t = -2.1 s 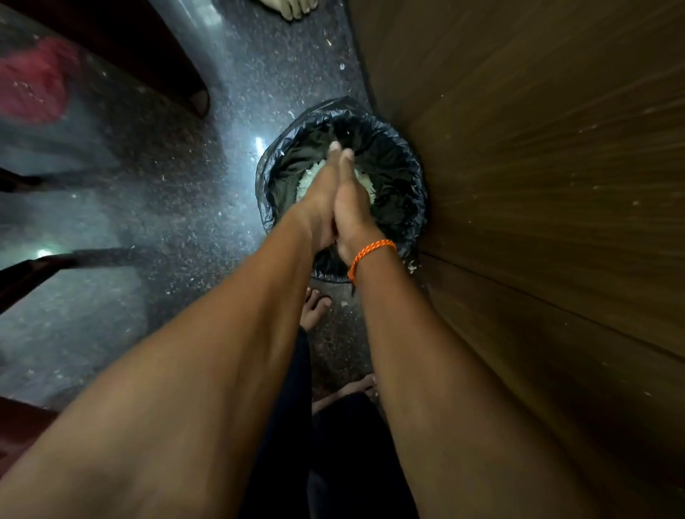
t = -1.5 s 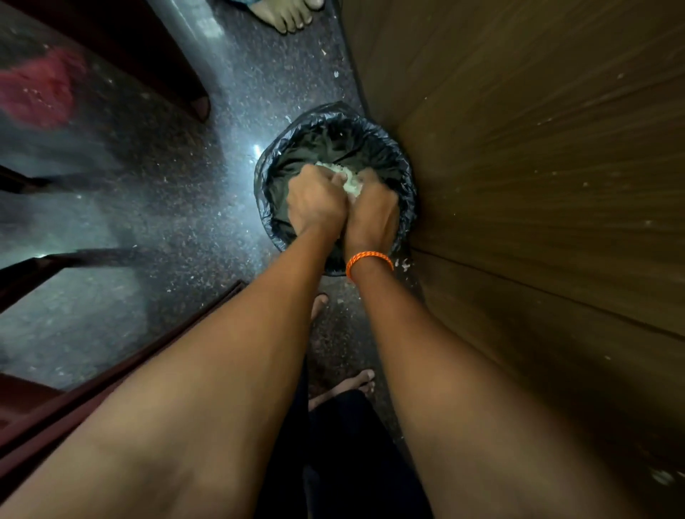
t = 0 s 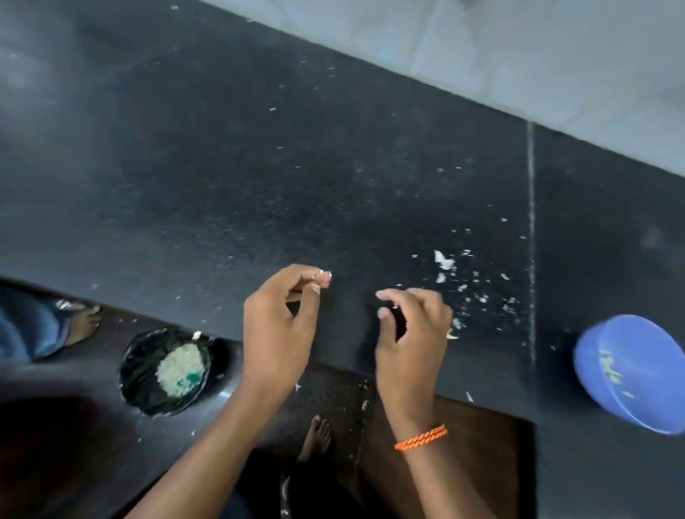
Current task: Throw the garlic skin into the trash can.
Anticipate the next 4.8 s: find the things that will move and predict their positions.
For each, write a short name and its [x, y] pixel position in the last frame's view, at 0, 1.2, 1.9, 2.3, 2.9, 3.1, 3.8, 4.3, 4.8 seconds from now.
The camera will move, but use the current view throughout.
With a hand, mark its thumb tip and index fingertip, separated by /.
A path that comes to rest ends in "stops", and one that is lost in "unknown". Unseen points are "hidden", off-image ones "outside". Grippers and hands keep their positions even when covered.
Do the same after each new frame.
small pile of white garlic skins: [458, 287] [481, 296] [459, 304] [449, 301] [434, 297] [429, 299] [448, 298] stops
left hand: [307, 286]/[326, 280] [444, 219]/[448, 213] [426, 230]/[442, 227] [403, 240]/[418, 239] [420, 246]/[425, 237] [404, 244]/[418, 238] [433, 266]/[438, 264] [438, 259]/[444, 256] [420, 234]/[420, 251]
right hand: [390, 310]/[382, 293] [451, 307]/[439, 277] [514, 312]/[517, 293] [468, 249]/[469, 231] [450, 266]/[450, 243] [441, 276]/[433, 244] [464, 273]/[463, 281] [527, 315]/[517, 287] [445, 260]/[438, 233]

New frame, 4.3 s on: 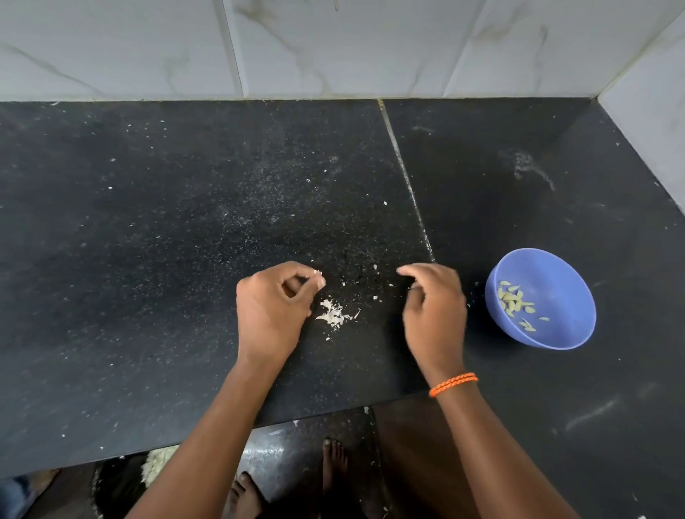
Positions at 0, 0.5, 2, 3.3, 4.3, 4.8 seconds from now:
small pile of white garlic skins: [335, 315] [335, 315] [303, 317] hidden hidden hidden
left hand: [317, 278]/[319, 274] [288, 263]/[294, 279] [260, 315]/[281, 287] unknown
right hand: [424, 290]/[405, 268] [329, 272]/[313, 249] [325, 317]/[304, 287] [83, 513]/[73, 514] unknown

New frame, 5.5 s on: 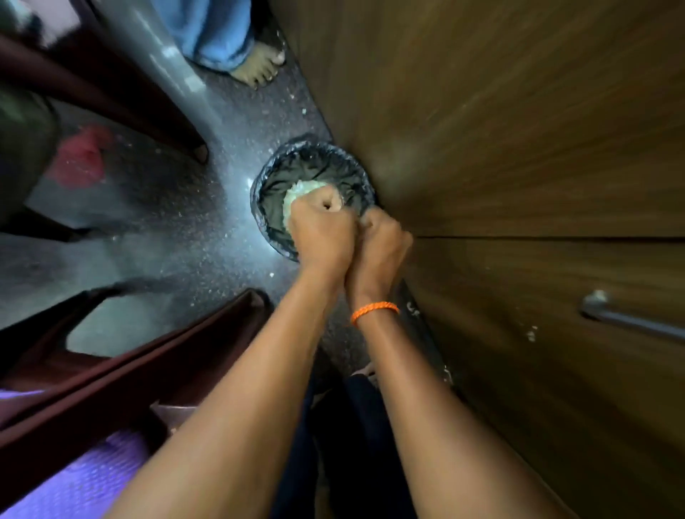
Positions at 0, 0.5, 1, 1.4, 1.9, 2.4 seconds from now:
right hand: [359, 227]/[355, 241] outside unknown

